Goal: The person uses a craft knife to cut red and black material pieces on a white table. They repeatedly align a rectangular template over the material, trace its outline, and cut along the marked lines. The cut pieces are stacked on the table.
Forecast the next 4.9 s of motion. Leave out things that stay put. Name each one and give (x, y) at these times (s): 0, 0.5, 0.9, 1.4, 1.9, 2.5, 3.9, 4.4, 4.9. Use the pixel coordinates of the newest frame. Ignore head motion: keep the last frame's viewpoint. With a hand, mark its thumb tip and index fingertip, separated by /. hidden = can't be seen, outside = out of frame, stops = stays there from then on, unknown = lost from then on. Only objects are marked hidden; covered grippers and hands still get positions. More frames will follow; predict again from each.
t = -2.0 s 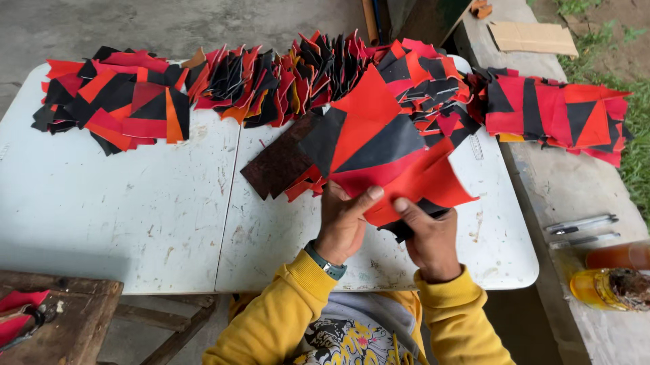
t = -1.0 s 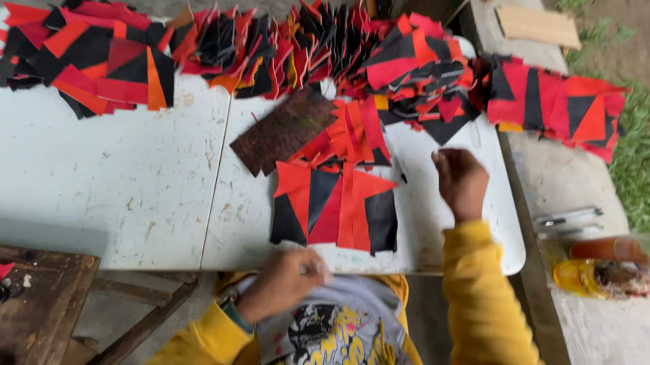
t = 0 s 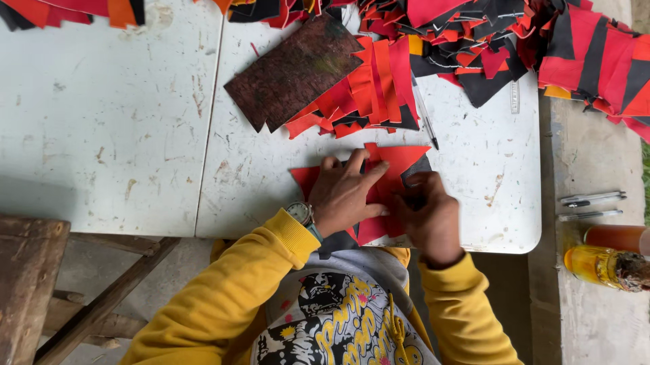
red and black patchwork leather panel: (368, 195) (368, 195) (373, 197) (375, 194) (372, 187) (369, 188) (372, 183) (370, 182) (367, 185)
left hand: (383, 214)/(383, 165) (384, 215)/(387, 163) (387, 214)/(385, 160) (384, 217)/(393, 168) (382, 208)/(389, 154) (380, 208)/(385, 151) (374, 206)/(369, 149) (366, 216)/(366, 155) (365, 217)/(360, 165)
right hand: (399, 192)/(413, 180) (397, 182)/(412, 179) (401, 180)/(412, 183) (448, 176)/(455, 167) (440, 176)/(451, 163) (398, 163)/(402, 147) (405, 222)/(408, 210) (382, 189)/(394, 176) (374, 161)/(387, 145)

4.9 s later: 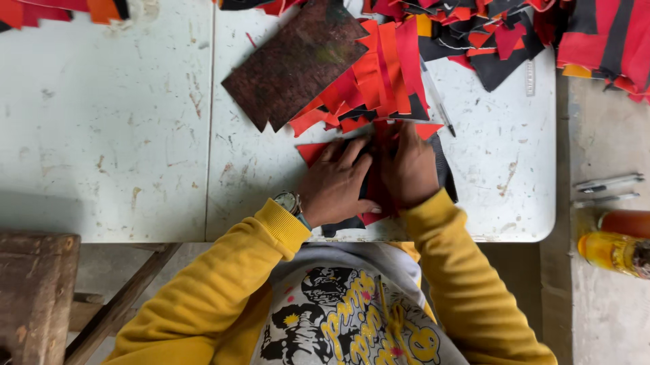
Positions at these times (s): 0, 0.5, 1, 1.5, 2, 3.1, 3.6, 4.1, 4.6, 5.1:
small red eraser-like lump: hidden (438, 188) hidden hidden hidden (481, 183) hidden hidden hidden hidden
left hand: (374, 210)/(367, 157) (358, 216)/(372, 148) (377, 238)/(378, 225) (382, 206)/(385, 156) (383, 206)/(385, 158) (263, 174)/(255, 156) (323, 211)/(317, 159) (343, 216)/(344, 160) (323, 206)/(315, 159) (323, 207)/(313, 153)
right hand: (383, 154)/(395, 136) (444, 189)/(452, 179) (426, 208)/(439, 195) (404, 156)/(408, 146) (413, 154)/(418, 142) (485, 187)/(492, 182) (413, 186)/(412, 180) (405, 199)/(406, 184) (415, 180)/(410, 171) (326, 159)/(330, 139)

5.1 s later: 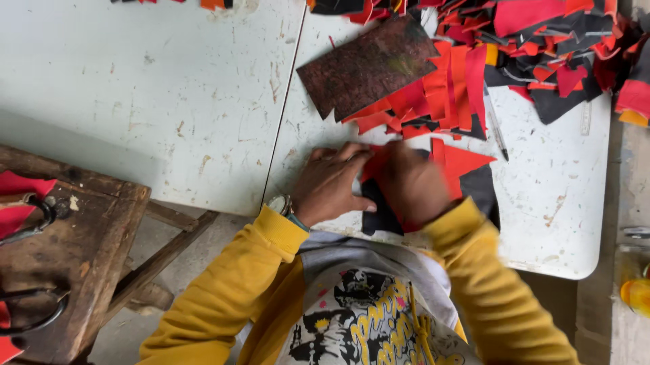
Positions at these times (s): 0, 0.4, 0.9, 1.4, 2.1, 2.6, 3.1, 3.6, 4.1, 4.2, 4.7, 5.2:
left hand: (370, 208)/(369, 155) (373, 208)/(369, 151) (370, 187)/(373, 147) (380, 225)/(385, 173) (379, 224)/(380, 171) (380, 226)/(380, 157) (375, 225)/(381, 181) (396, 201)/(407, 176) (399, 206)/(406, 181) stops
right hand: (382, 162)/(390, 144) (379, 166)/(392, 155) (470, 205)/(472, 195) (390, 206)/(395, 190) (390, 196)/(398, 184) (385, 191)/(393, 180) (457, 222)/(470, 214) (420, 170)/(434, 170) (417, 180)/(430, 181) (419, 181)/(429, 183) (423, 173)/(435, 172) (427, 169)/(437, 170)

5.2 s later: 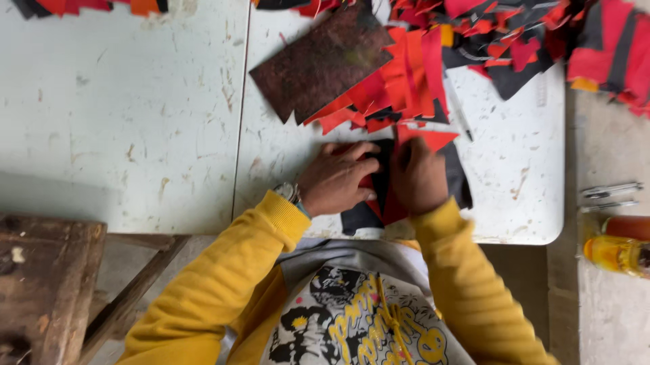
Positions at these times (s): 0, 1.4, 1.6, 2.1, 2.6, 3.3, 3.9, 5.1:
red and black patchwork leather panel: (400, 178) (384, 183) stops
dark brown rectangular template: (321, 63) (321, 63) (320, 58) (294, 45) (377, 191) (381, 190) stops
clear ballpoint pen: (458, 105) (458, 105) (458, 105) (453, 94) (516, 196) (482, 211) (477, 206) (483, 213)
small red eraser-like lump: hidden (491, 145) (481, 101) (483, 93) stops
left hand: (371, 199)/(376, 173) (384, 181)/(383, 155) (300, 79)/(261, 39) (245, 57)/(223, 45) (337, 164)/(338, 147) (343, 162)/(341, 148) (328, 174)/(326, 144) (325, 176)/(323, 145)
right hand: (395, 156)/(405, 157) (500, 148)/(498, 145) (495, 103)/(491, 94) (460, 121)/(461, 97) (483, 190)/(489, 184) (442, 212)/(457, 197) (441, 210)/(452, 196) (443, 218)/(460, 199)

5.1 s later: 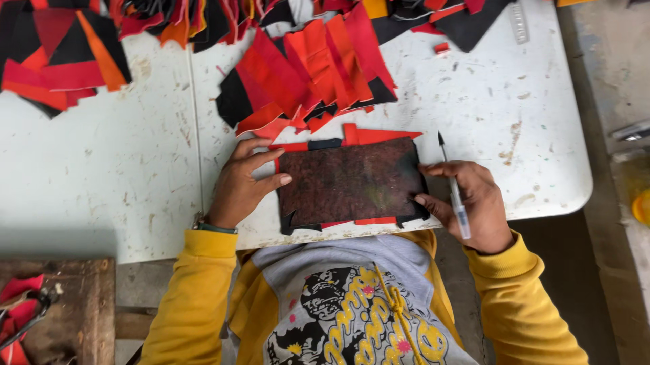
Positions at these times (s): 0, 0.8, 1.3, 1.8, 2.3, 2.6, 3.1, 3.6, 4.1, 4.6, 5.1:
clear ballpoint pen: (454, 187) (455, 189) (453, 187) (452, 186) (445, 181) (448, 181) (447, 185) (485, 179) (459, 185) (450, 185) (449, 179)
right hand: (421, 200)/(431, 175) (426, 196)/(426, 176) (423, 197)/(426, 175) (422, 196)/(427, 173) (425, 189)/(424, 167) (428, 190)/(427, 171) (425, 194)/(429, 172) (449, 175)/(453, 163) (428, 192)/(437, 173) (425, 192)/(431, 174) (427, 187)/(431, 167)

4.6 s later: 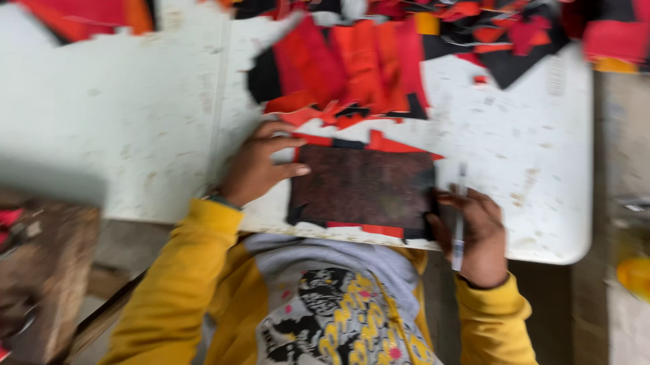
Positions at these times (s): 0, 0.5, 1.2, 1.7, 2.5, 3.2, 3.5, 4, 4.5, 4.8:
dark brown rectangular template: (364, 188) (366, 186) (364, 187) (363, 189) (364, 189) (363, 189) (362, 189) (362, 191) (365, 188) (375, 178)
clear ballpoint pen: (460, 215) (460, 208) (461, 211) (543, 221) (463, 215) (463, 172) (460, 172) (520, 164) (480, 124) (320, 152)
left hand: (303, 173)/(301, 143) (308, 169)/(301, 137) (307, 180)/(324, 140) (356, 197)/(382, 189) (351, 216)/(390, 187) (351, 223)/(389, 191) (350, 214)/(384, 195) (352, 221)/(388, 197) (374, 240)/(393, 192) (391, 247)/(389, 215)
right hand: (433, 216)/(443, 200) (435, 211)/(444, 193) (435, 216)/(444, 195) (533, 205)/(528, 190) (431, 227)/(455, 200) (447, 191)/(447, 163) (439, 188)/(438, 160) (494, 153)/(488, 148) (454, 129)/(439, 123) (306, 180)/(305, 178)

